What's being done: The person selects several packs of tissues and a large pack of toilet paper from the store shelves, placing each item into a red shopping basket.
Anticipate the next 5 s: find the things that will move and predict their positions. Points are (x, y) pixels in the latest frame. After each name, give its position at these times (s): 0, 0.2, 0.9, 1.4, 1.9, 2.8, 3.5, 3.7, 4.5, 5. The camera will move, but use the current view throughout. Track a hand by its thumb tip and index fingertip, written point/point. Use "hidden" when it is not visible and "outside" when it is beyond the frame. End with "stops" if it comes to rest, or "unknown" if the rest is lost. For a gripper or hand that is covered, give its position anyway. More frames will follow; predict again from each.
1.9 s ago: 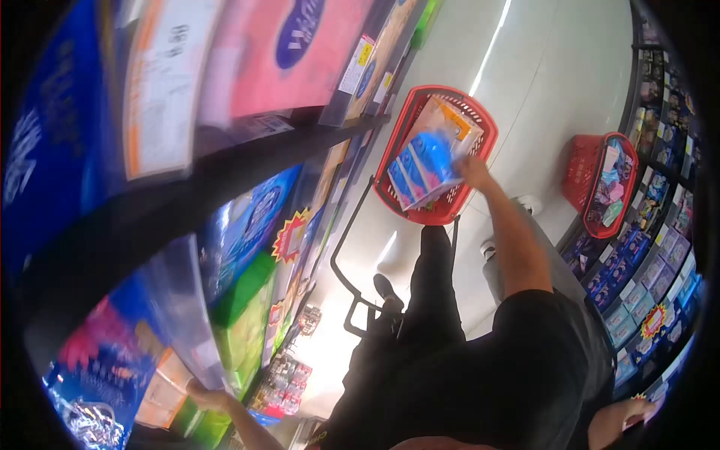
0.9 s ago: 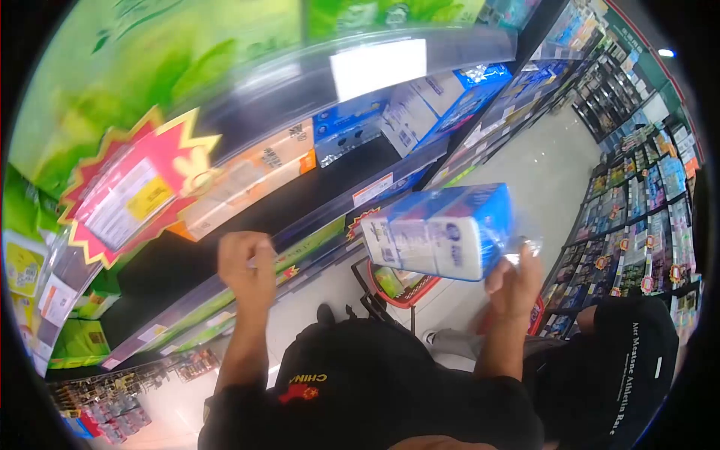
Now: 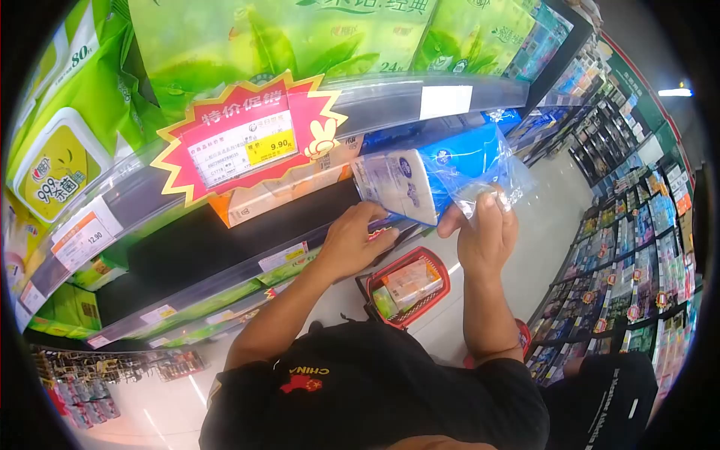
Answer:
blue and white tissue pack: (433, 174) (433, 163) (421, 150) stops
peach and orange tissue pack: (412, 281) (412, 281) (412, 281) (412, 281) (412, 281) (412, 281) (411, 286) (409, 289) (439, 269) (461, 265)
left hand: (393, 234)/(381, 215) (401, 218)/(386, 207) (346, 206)/(338, 193) (299, 194)/(288, 180) (327, 197)/(319, 186) (319, 194)/(302, 194) (284, 207)/(263, 198) (296, 207)/(276, 198) (333, 200)/(325, 200) (362, 277)/(360, 261)
right hand: (490, 192)/(459, 201) (493, 174)/(465, 184) (428, 160)/(425, 138) (405, 237)/(404, 219) (413, 335)/(412, 336) (423, 304)/(420, 308) (426, 291)/(424, 298) (424, 294)/(420, 299) (465, 269)/(456, 268) (562, 288)/(511, 244)

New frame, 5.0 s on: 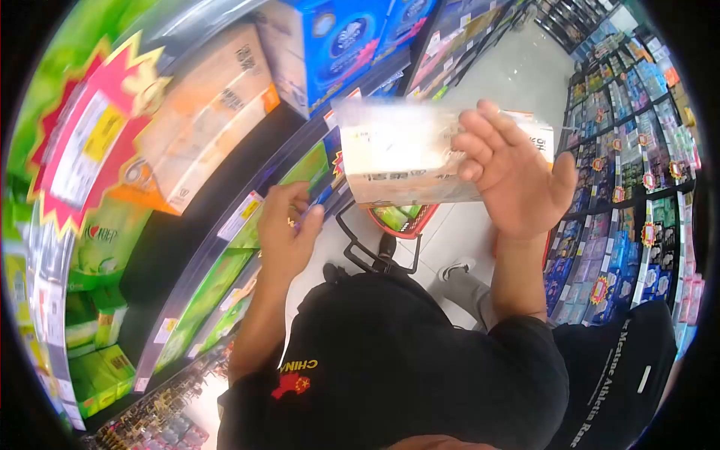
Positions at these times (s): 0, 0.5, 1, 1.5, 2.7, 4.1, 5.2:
peach and orange tissue pack: (433, 152) (277, 214) (238, 214) (202, 164) (228, 134) (227, 163) (227, 163)
red shopping basket with black handle: (405, 208) (405, 208) (405, 208) (405, 208) (405, 208) (406, 191) (345, 254)
left hand: (315, 207)/(306, 189) (283, 253)/(292, 230) (202, 274)/(194, 261) (180, 249)/(140, 236) (194, 222)/(151, 207) (330, 300)/(321, 290) (127, 333)/(127, 329)
right hand: (577, 155)/(483, 106) (634, 349)/(328, 140) (321, 323)/(217, 263) (165, 143)/(155, 108) (271, 146)/(261, 112) (357, 274)/(369, 267) (285, 345)/(301, 336)

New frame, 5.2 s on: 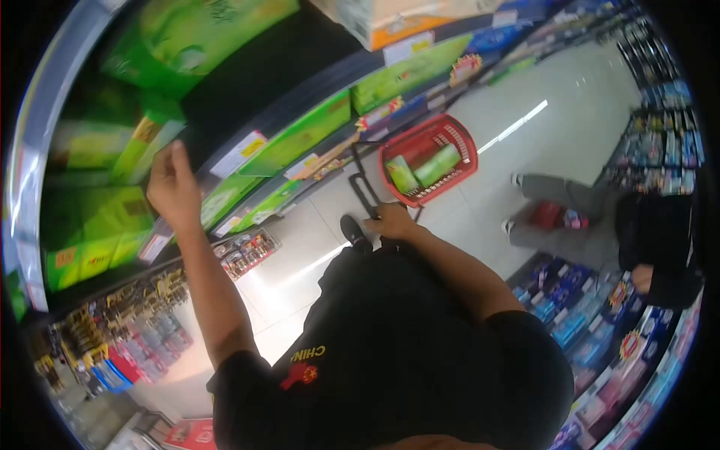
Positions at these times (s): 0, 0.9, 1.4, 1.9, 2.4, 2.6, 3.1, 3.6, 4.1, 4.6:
large green tissue pack: (436, 165) (436, 165) (436, 165) (419, 167) (419, 165) (426, 162) (418, 167) (300, 236) (184, 179) (180, 99)
red shopping basket with black handle: (428, 160) (397, 179) stops
left hand: (178, 144)/(176, 145) (174, 150)/(184, 152) (149, 188)/(127, 173) (132, 196)/(107, 183) (125, 195)/(102, 182) (130, 202)/(107, 191) (178, 154)/(178, 159) (170, 155)/(175, 171) (137, 182)/(136, 170) (171, 191)/(132, 154)
right hand: (365, 224)/(380, 221) (408, 212)/(410, 215) (397, 189)/(397, 194) (404, 179)/(406, 181) (406, 181)/(403, 181) (408, 185)/(405, 183) (414, 195)/(408, 202) (422, 360)/(395, 355) (248, 369)/(277, 309) (103, 84)/(112, 115)

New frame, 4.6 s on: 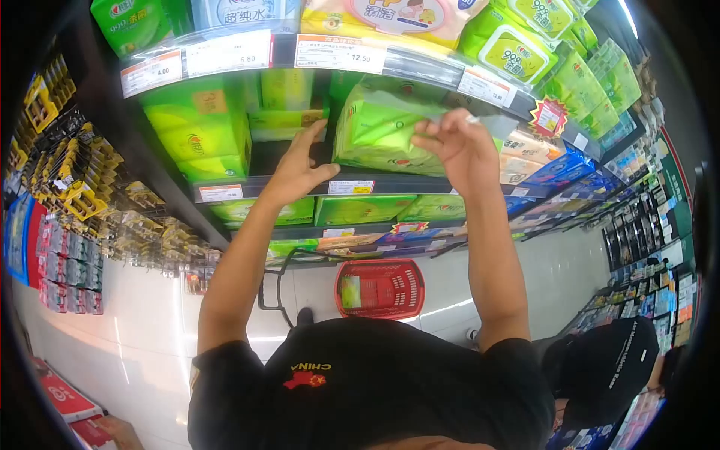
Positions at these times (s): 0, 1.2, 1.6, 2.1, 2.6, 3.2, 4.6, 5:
small green tissue pack: (350, 291) (350, 291) (350, 291) (350, 291) (350, 291) (351, 291) (370, 294) (347, 260)
left hand: (336, 167)/(323, 122) (365, 142)/(348, 105) (357, 147)/(344, 117) (317, 144)/(306, 150) (280, 147)/(265, 150) (215, 139)/(198, 136) (302, 144)/(297, 153) (261, 226)/(271, 227)
right hand: (464, 122)/(449, 127) (395, 330)/(396, 331) (405, 319)/(403, 321) (390, 333)/(390, 332) (390, 318)/(387, 322) (374, 297)/(373, 299) (392, 284)/(383, 291) (421, 281)/(389, 295)

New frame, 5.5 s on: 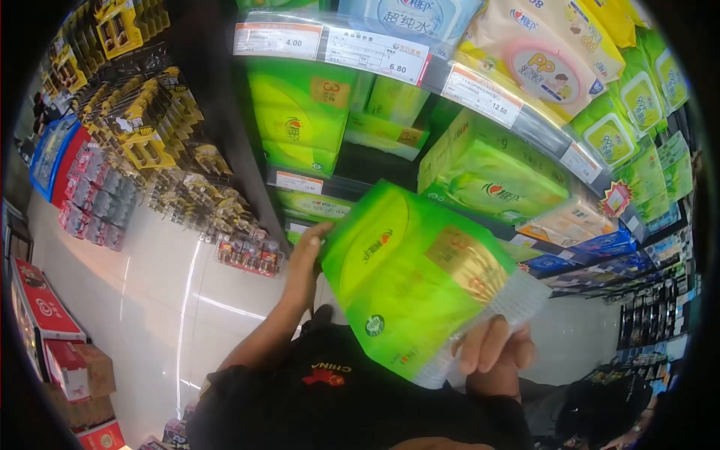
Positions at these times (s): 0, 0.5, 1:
small green tissue pack: (414, 279) (425, 202) (429, 159)
left hand: (313, 237)/(331, 225) (377, 252)/(346, 183) (374, 200)/(351, 148)
right hand: (527, 360)/(484, 367) (519, 293)/(466, 289) (509, 225)/(466, 188)

